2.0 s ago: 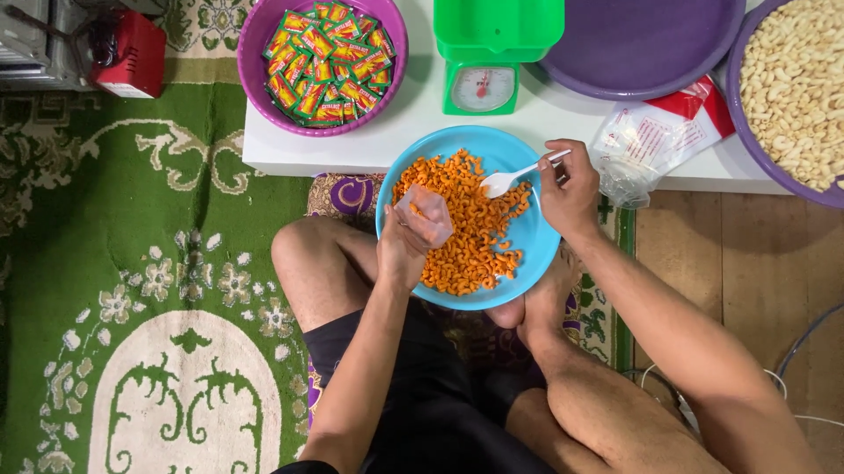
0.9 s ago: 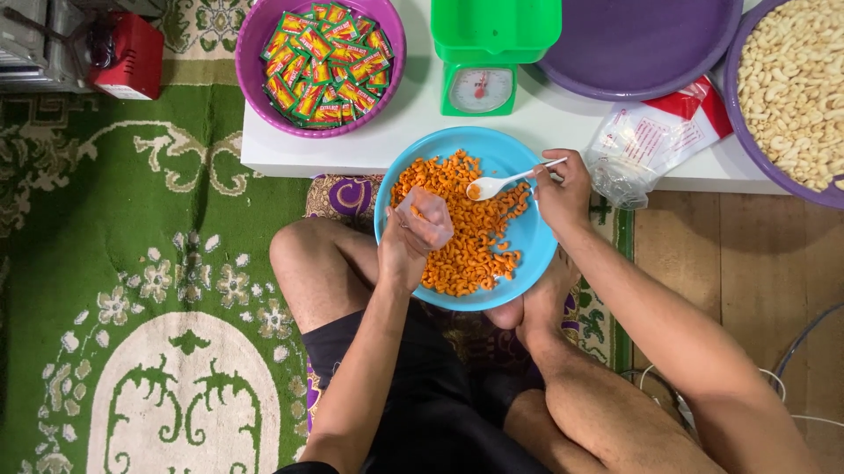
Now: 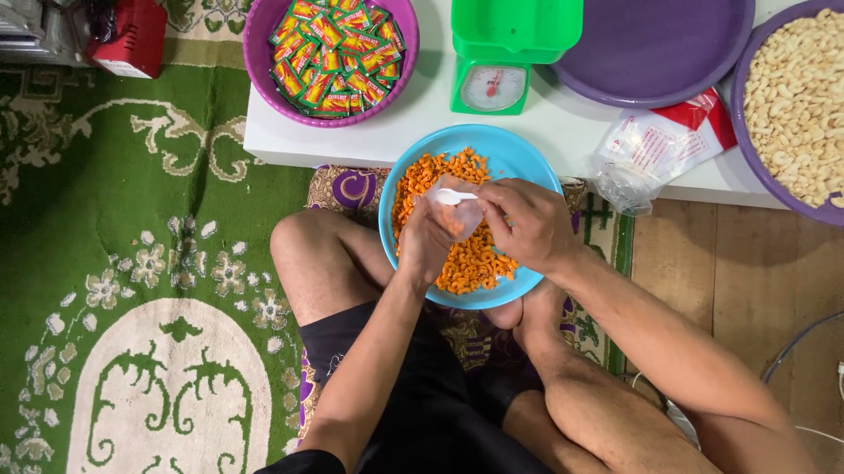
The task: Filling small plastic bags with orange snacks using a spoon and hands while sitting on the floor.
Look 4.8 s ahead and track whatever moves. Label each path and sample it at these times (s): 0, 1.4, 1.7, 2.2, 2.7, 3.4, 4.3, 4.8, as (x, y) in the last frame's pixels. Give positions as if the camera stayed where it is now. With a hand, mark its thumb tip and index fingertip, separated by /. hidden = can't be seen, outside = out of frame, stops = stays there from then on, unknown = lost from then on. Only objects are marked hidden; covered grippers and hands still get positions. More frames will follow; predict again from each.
white plastic spoon: (464, 196) (517, 156) (552, 163) (544, 183) (528, 185) (510, 228) (512, 202) (534, 193)
small clear plastic bag with orange snacks: (448, 211) (430, 200) (407, 203) (422, 208) (419, 205) (417, 207) (427, 207) (425, 208)
left hand: (413, 193)/(452, 191) (387, 200)/(426, 196) (359, 196)/(396, 206) (380, 202)/(416, 193) (375, 199)/(413, 195) (379, 202)/(415, 190) (385, 197)/(420, 190) (384, 205)/(415, 191)
right hand: (486, 192)/(478, 191) (559, 146)/(565, 124) (574, 153)/(571, 140) (570, 173)/(572, 157) (547, 175)/(543, 163) (516, 219)/(507, 221) (527, 202)/(521, 204) (552, 184)/(550, 174)

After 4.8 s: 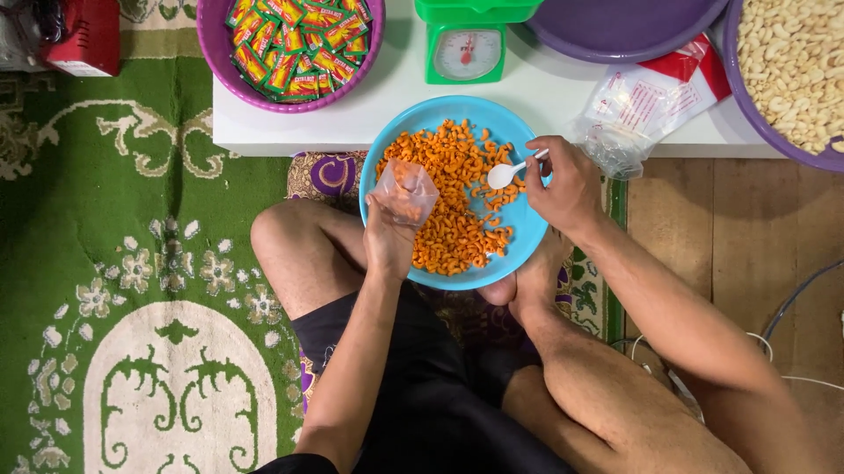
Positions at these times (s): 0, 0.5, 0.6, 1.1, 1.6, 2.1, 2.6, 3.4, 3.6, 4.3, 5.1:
white plastic spoon: (516, 169) (499, 179) (501, 177) (504, 162) (514, 158) (515, 156) (519, 143) (459, 188) (465, 178) (470, 175) (474, 170)
small clear plastic bag with orange snacks: (406, 194) (408, 194) (407, 195) (409, 195) (412, 196) (412, 193) (415, 193) (426, 192) (432, 189) stops
left hand: (362, 195)/(394, 176) (363, 193)/(397, 178) (363, 194)/(397, 179) (366, 194)/(402, 179) (365, 188)/(404, 187) (365, 187)/(402, 187) (367, 189)/(407, 184) (386, 181)/(423, 180) (433, 217)/(428, 172) (442, 211)/(427, 173) (424, 196)/(424, 164)
right hand: (533, 157)/(531, 146) (521, 168)/(519, 156) (525, 164)/(526, 152) (529, 152)/(530, 142) (544, 150)/(546, 138) (546, 145)/(549, 134) (556, 134)/(561, 118) (476, 171)/(468, 165) (485, 164)/(478, 155) (494, 158)/(488, 151) (500, 154)/(493, 144)

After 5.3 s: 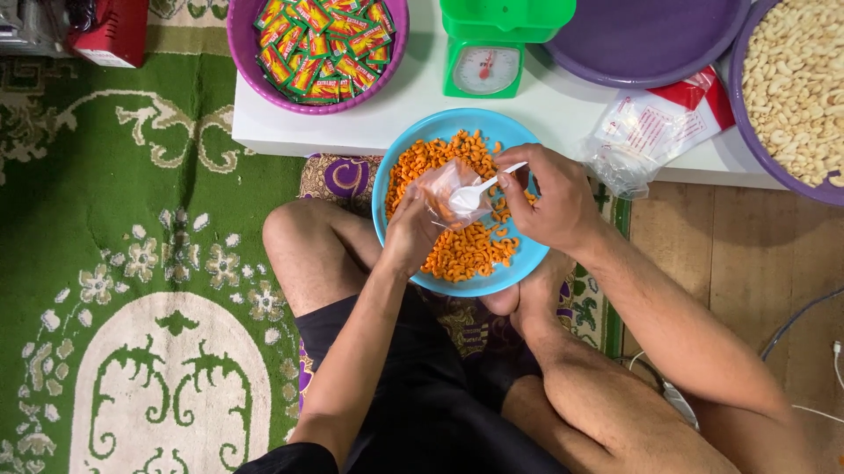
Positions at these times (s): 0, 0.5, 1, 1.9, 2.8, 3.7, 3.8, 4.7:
white plastic spoon: (485, 186) (476, 189) (500, 151) (483, 178) (466, 178) (481, 162) (469, 167) (481, 165)
small clear plastic bag with orange snacks: (448, 194) (446, 192) (427, 198) (396, 204) (439, 196) (433, 199) (439, 199) (457, 199)
left hand: (423, 189)/(434, 169) (411, 187)/(428, 176) (385, 187)/(419, 181) (354, 199)/(383, 190) (396, 188)/(427, 182) (384, 189)/(417, 184) (392, 187)/(425, 184) (422, 189)/(447, 193)
right hand: (507, 169)/(499, 159) (497, 176)/(487, 167) (537, 139)/(535, 128) (511, 170)/(511, 161) (499, 173)/(491, 168) (495, 149)/(501, 142) (472, 182)/(478, 175) (493, 204)/(480, 200)

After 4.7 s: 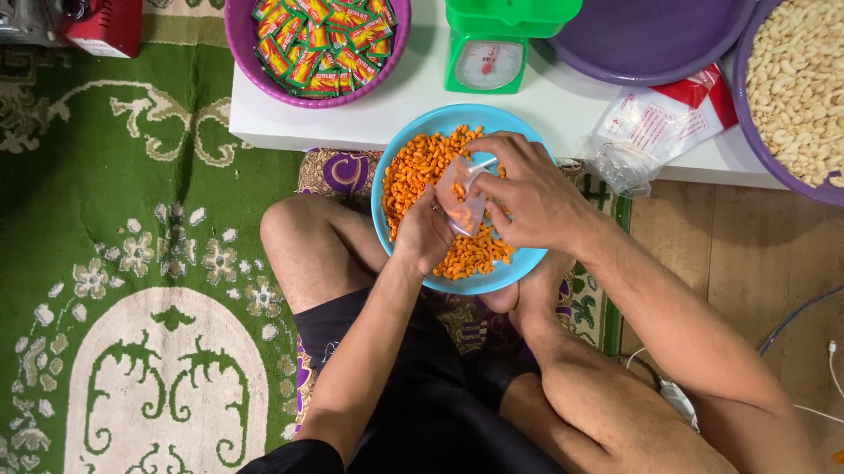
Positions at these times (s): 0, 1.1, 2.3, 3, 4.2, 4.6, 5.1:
white plastic spoon: (483, 165) (483, 165) (483, 165) (483, 165) (483, 165) (518, 141) (418, 144)
small clear plastic bag with orange snacks: (459, 196) (460, 206) (455, 195) (490, 217) (525, 199) (560, 184) (535, 175)
left hand: (423, 186)/(449, 191) (422, 183)/(445, 194) (406, 175)/(441, 161) (460, 174)/(482, 176) (493, 202)/(476, 139) (514, 148)/(520, 129) (411, 124)/(417, 112)
right hand: (496, 202)/(482, 198) (475, 190)/(477, 157) (490, 194)/(499, 177) (484, 174)/(470, 180) (555, 153)/(519, 176) (598, 144)/(554, 156) (577, 118)/(542, 165)

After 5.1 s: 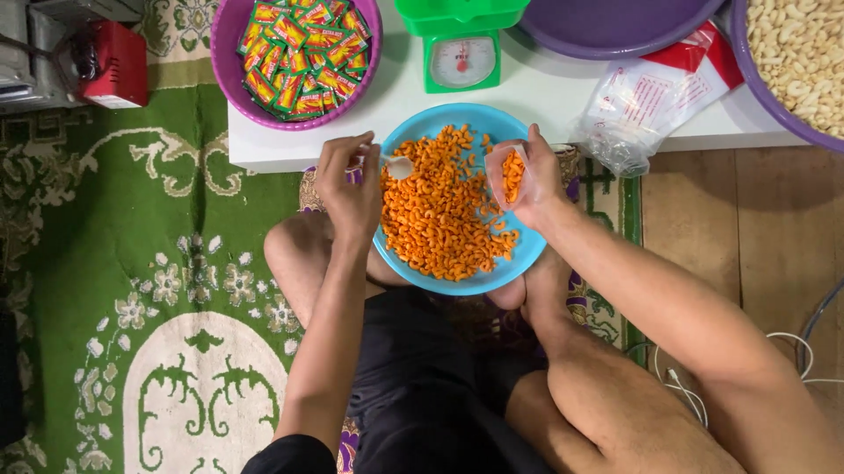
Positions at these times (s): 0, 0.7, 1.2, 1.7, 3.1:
white plastic spoon: (386, 161) (353, 190) (377, 187) (370, 190) (371, 191)
small clear plastic bag with orange snacks: (509, 175) (497, 179) (494, 182) (488, 185) (485, 191)
left hand: (373, 144)/(374, 133) (342, 196)/(341, 190) (370, 190)/(372, 182) (344, 190)/(348, 180) (329, 196)/(330, 181)
right hand: (544, 112)/(513, 165) (527, 127)/(490, 152) (523, 130)/(487, 155) (517, 131)/(480, 157) (510, 136)/(478, 168)

